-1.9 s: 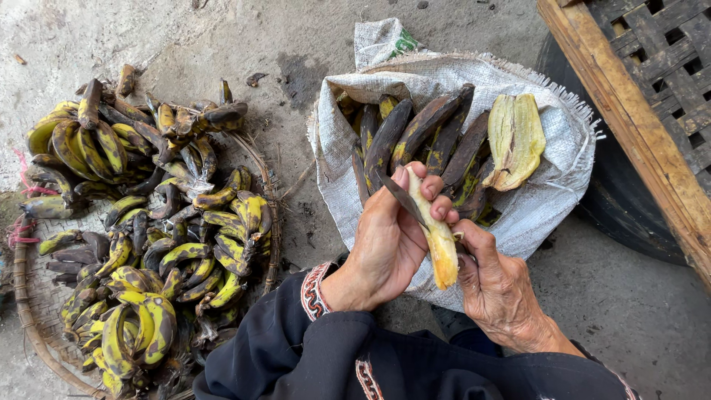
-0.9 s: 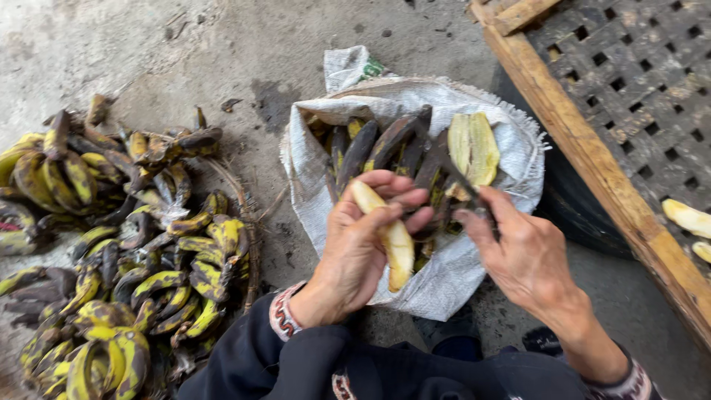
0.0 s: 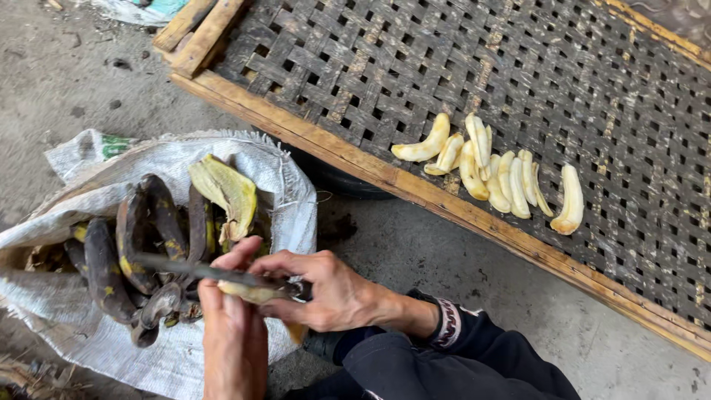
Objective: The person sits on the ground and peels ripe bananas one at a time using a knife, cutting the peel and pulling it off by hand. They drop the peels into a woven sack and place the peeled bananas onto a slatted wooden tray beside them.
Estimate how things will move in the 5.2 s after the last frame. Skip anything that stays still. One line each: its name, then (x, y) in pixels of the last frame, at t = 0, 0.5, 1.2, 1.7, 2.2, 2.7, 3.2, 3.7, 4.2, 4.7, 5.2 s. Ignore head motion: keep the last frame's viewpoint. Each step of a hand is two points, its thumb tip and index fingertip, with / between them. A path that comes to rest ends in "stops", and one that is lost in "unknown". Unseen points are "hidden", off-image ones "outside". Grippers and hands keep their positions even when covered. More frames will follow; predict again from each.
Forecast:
dark-bladed knife: (233, 277) (296, 244) (356, 213) (237, 249) (232, 281) (297, 225) (233, 273) (242, 270) (242, 268) (285, 224) (251, 272)
dark ripe banana: (103, 270) (96, 275) (84, 282) (176, 290) (225, 289) (251, 276) (213, 289) (214, 284) (215, 320) (20, 312) (184, 283)
left hand: (230, 290)/(231, 255) (136, 243)/(84, 211) (91, 276)/(23, 274) (201, 300)/(194, 271) (186, 299)/(180, 266) (210, 293)/(231, 263) (217, 291)/(224, 273) (226, 297)/(196, 272) (240, 317)/(197, 298) outside/(9, 280) (191, 282)/(170, 259)
right hand: (272, 316)/(254, 273) (547, 205)/(565, 193) (368, 247)/(352, 234) (244, 298)/(235, 247) (265, 298)/(267, 277) (286, 298)/(259, 265) (269, 284)/(243, 239) (252, 285)/(232, 257) (268, 277)/(242, 272) (288, 251)/(271, 236) (237, 288)/(233, 276)

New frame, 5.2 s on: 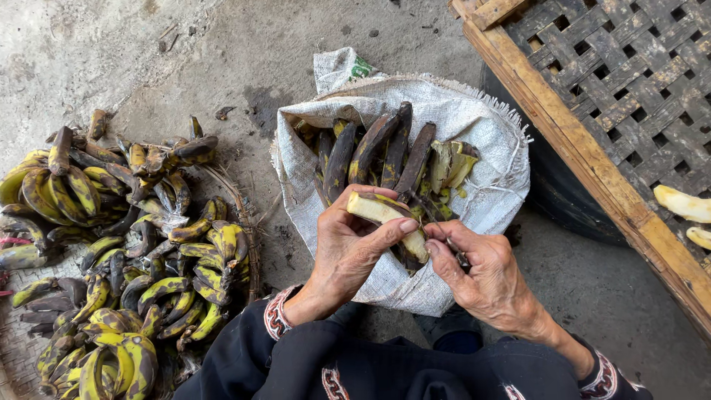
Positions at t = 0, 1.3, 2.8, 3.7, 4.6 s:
dark-bladed knife: (447, 240) (515, 186) (393, 241) (428, 227) hidden
dark ripe banana: (389, 217) (380, 209) (390, 237) (407, 246) hidden
left hand: (408, 222)/(395, 193) (383, 215)/(376, 166) (347, 184)/(368, 202) (418, 240)/(415, 193) (404, 180)/(393, 143)
right hand: (430, 247)/(427, 233) (477, 209)/(467, 203) (416, 272)/(420, 243) (454, 256)/(464, 222) (670, 297)/(676, 268)

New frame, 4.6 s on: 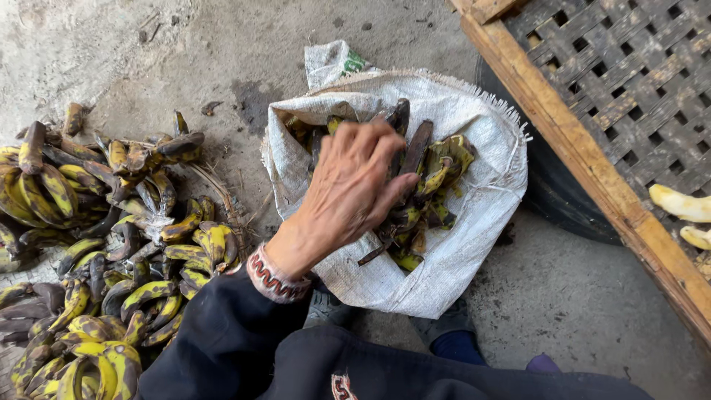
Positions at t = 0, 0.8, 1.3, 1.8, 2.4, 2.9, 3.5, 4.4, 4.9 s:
dark-bladed knife: hidden (480, 236) (454, 237) (391, 185) (381, 200) (383, 199) (413, 214) (467, 202) (487, 193)
dark banana with yellow streak: hidden (340, 218) (358, 204) (296, 192) (371, 213) (377, 216) (387, 211) (402, 232) (410, 240)
bunch of blackened bananas: (383, 167) (365, 175) stops
left hand: (404, 179)/(393, 141) (342, 204)/(318, 189) (353, 209)/(344, 184) (311, 182)/(277, 168) (380, 224)/(378, 190) (388, 231)/(376, 194) (391, 227)/(382, 191) (400, 232)/(414, 192) (410, 249)/(429, 215)
right hand: (665, 294)/(670, 265) (501, 262)/(474, 244) (461, 265)/(444, 233) (386, 229)/(399, 195) (424, 238)/(417, 179) (419, 240)/(425, 190) (419, 227)/(411, 196) (432, 242)/(423, 229) (439, 240)/(434, 233)

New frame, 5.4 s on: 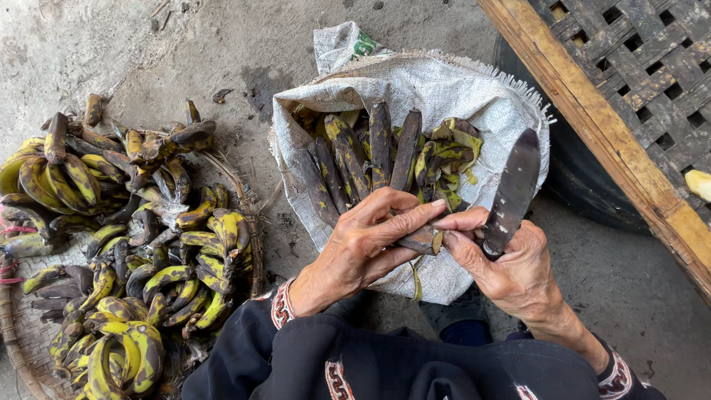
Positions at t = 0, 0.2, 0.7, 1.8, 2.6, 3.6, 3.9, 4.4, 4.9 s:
dark-bladed knife: (505, 211) (501, 199) (573, 184) (431, 223) (448, 204) (561, 178) (570, 158) (428, 246) (416, 246)
dark banana with yellow streak: (411, 239) (418, 246) (311, 161) (347, 159) (418, 196) (433, 216) (403, 214) (369, 187) (371, 193)
left hand: (422, 254)/(442, 203) (427, 263)/(449, 211) (307, 156)/(299, 122) (327, 162)/(324, 133) (407, 187)/(408, 165) (447, 238)/(438, 172) (416, 210)/(415, 152) (320, 144)/(340, 142) (324, 151)/(342, 147)
right hand: (449, 241)/(444, 226) (449, 240)/(441, 229) (499, 216)/(492, 202) (462, 265)/(445, 228) (458, 220)/(457, 204) (514, 218)/(497, 210) (516, 187)/(500, 190) (455, 272)/(439, 242) (451, 274)/(439, 244)

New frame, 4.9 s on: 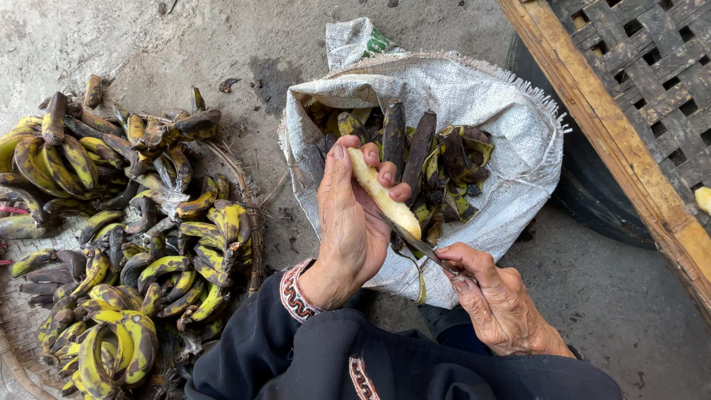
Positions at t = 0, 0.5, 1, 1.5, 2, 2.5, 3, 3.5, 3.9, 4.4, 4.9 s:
dark-bladed knife: (422, 249) (415, 245) (425, 228) (430, 214) (470, 256) (537, 241) (605, 227) (422, 198) (558, 163) (583, 189) (478, 225)
dark banana with yellow streak: (382, 194) (404, 221) (428, 244) (430, 246) (456, 258) hidden hidden hidden hidden hidden hidden
yellow banana with brown blotches: hidden hidden hidden hidden hidden hidden hidden (474, 142) (500, 218) (465, 209) (455, 208)
bunch of blackened bananas: (383, 163) (383, 163) (383, 163) (383, 163) (383, 163) (383, 163) (413, 144) (419, 138) (415, 158) (421, 169) (421, 169)
left hand: (337, 148)/(355, 146) (367, 164)/(386, 165) (394, 183)/(414, 187) (441, 215)/(436, 191) (450, 224)/(471, 206) (376, 258)/(395, 200) (396, 187)/(406, 152) (403, 186)/(418, 149) (428, 224)/(429, 159) (460, 223)/(465, 199) (451, 230)/(462, 195)
right hand: (455, 279)/(445, 248) (439, 268)/(437, 241) (438, 252)/(447, 221) (454, 249)/(461, 214) (448, 270)/(456, 234) outside (555, 247)/(573, 224) (444, 205)/(458, 173) (529, 195)/(504, 179) (493, 243)/(501, 217) (513, 260)/(506, 189)

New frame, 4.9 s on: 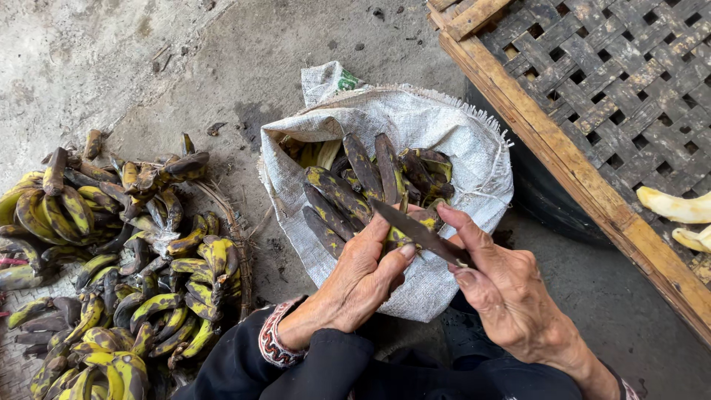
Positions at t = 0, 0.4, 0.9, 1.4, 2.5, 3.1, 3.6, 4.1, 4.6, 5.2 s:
dark-bladed knife: (431, 241) (422, 244) (442, 233) (455, 238) (432, 246) (462, 219) (489, 213) (465, 240) (509, 233) (473, 223)
yellow banana with brown blotches: (413, 228) (416, 235) (408, 255) (362, 214) (349, 179) (409, 212) (420, 240) (416, 234) (430, 243) (401, 208)
left hand: (410, 248)/(419, 215) (424, 261)/(420, 220) (419, 271)/(399, 229) (365, 216)/(365, 191) (343, 189)/(348, 156) (399, 211)/(405, 192) (399, 220)/(417, 184) (426, 253)/(403, 175) (436, 257)/(422, 200) (392, 213)/(374, 185)
right hand: (464, 271)/(455, 206) (445, 268)/(447, 212) (467, 268)/(439, 238) (472, 250)/(444, 231) (453, 286)/(438, 244) (446, 245)/(449, 222) (462, 251)/(443, 247) (445, 257)/(445, 233) (461, 249)/(458, 240) (487, 238)/(470, 205)

